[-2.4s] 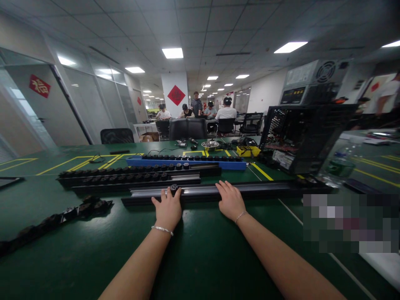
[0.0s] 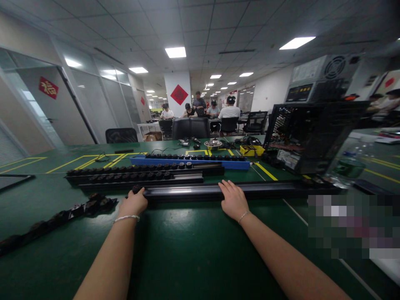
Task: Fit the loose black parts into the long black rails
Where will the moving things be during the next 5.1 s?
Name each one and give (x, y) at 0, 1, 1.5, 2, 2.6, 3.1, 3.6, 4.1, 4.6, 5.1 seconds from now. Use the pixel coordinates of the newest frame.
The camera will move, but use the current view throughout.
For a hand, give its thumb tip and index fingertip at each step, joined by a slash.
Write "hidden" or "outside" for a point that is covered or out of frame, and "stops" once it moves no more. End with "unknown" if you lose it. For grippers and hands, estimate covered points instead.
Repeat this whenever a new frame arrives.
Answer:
small black plastic part: (137, 189) hidden hidden (111, 202) stops
small black plastic part: hidden hidden hidden hidden (299, 181) (297, 181) (293, 182) (288, 182) (286, 183) (281, 183)
right hand: (226, 199)/(219, 184) (226, 199)/(219, 184) (226, 199)/(219, 184) (224, 197)/(219, 185) (290, 184)/(296, 180) (288, 183)/(293, 176) (286, 183)/(290, 177) (284, 184)/(287, 177) (282, 184)/(286, 177) (277, 184)/(281, 178)

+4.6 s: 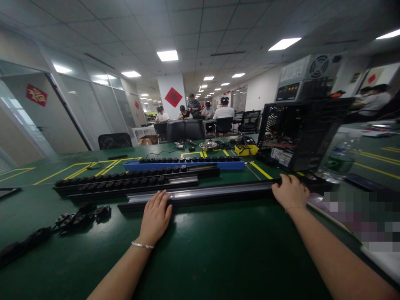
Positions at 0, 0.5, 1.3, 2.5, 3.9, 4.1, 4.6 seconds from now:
small black plastic part: (280, 181) (276, 181) (270, 181) (263, 181) (247, 183) (244, 184) (238, 186)
right hand: (277, 183)/(280, 176) (271, 182)/(275, 176) (267, 183)/(268, 176) (262, 184)/(262, 177) (248, 186)/(246, 178) (245, 187)/(243, 180) (243, 189)/(241, 183)

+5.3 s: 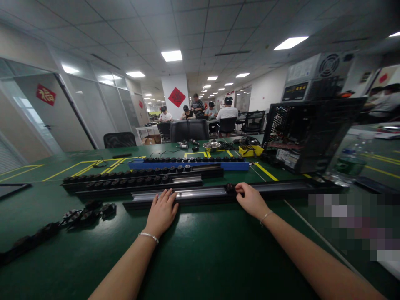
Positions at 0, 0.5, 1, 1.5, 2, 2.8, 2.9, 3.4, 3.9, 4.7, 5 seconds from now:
small black plastic part: (230, 188) (226, 189) (219, 189) (212, 190) (207, 190) (206, 191) (205, 191) (199, 191) (195, 190) (188, 190) (184, 191)
left hand: (176, 203)/(177, 194) (176, 203)/(177, 193) (177, 204)/(177, 193) (186, 205)/(187, 196) (202, 207)/(212, 195) (208, 202)/(213, 191) (208, 202)/(213, 191) (202, 203)/(207, 191) (198, 204)/(203, 191) (188, 206)/(195, 192) (185, 207)/(191, 192)
right hand: (240, 194)/(235, 189) (237, 196)/(231, 190) (231, 200)/(224, 192) (225, 203)/(217, 192) (225, 207)/(213, 192) (226, 206)/(217, 189) stops

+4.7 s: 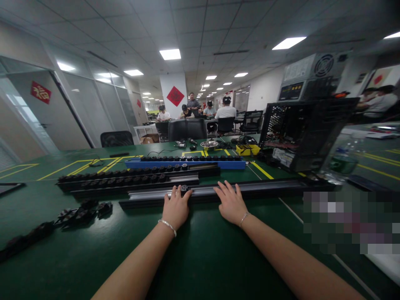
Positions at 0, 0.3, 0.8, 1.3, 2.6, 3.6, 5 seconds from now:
small black plastic part: (184, 189) (181, 190) (173, 190) (166, 191) (150, 192) (134, 194) (115, 198)
left hand: (185, 204)/(191, 191) (182, 205)/(188, 191) (174, 206)/(180, 192) (166, 206)/(173, 192) (150, 207)/(157, 193) (135, 208)/(142, 194) (122, 207)/(122, 196)

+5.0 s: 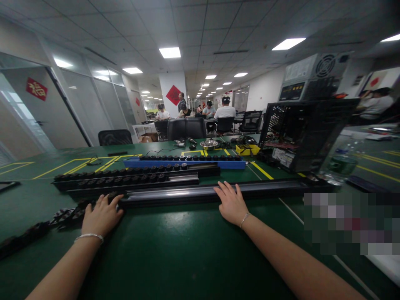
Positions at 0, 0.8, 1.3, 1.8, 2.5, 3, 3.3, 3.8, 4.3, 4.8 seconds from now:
small black plastic part: (113, 197) (109, 199) (98, 203) (110, 200) stops
small black plastic part: hidden hidden hidden hidden (299, 179) (295, 179) (293, 180) (284, 180) (271, 183) (260, 183)
left hand: (120, 207)/(121, 195) (111, 203)/(116, 197) (110, 205)/(106, 204) (148, 201)/(147, 190) (160, 210)/(159, 194) (164, 213)/(165, 197) stops
right hand: (223, 204)/(214, 188) (223, 204)/(215, 192) (223, 204)/(215, 191) (283, 179)/(291, 171) (291, 180)/(301, 175) (288, 180)/(296, 176) (287, 180)/(293, 177) (281, 180)/(282, 178) (274, 182)/(270, 179) (266, 182)/(260, 181)

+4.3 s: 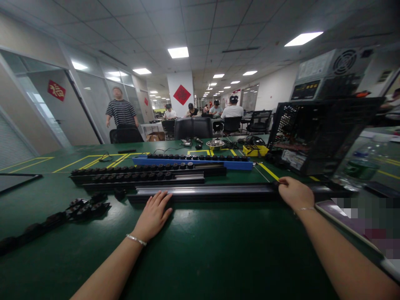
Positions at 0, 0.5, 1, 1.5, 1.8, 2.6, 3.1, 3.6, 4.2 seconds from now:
small black plastic part: (279, 185) (267, 185) (256, 186) (245, 187) (237, 187) (228, 187) (222, 187) (218, 186) (216, 188)
left hand: (170, 208)/(172, 195) (170, 209)/(172, 195) (170, 208)/(172, 194) (170, 208)/(172, 194) (173, 207)/(174, 194) (187, 214)/(192, 197) (207, 211)/(211, 194) (229, 207)/(227, 188) (225, 203)/(223, 188)
right hand: (282, 185)/(278, 181) (274, 185)/(268, 183) (263, 186)/(256, 183) (253, 187)/(245, 183) (246, 190)/(237, 184) (239, 195)/(231, 182) (236, 200)/(225, 182) (235, 204)/(220, 183) (237, 202)/(227, 184)

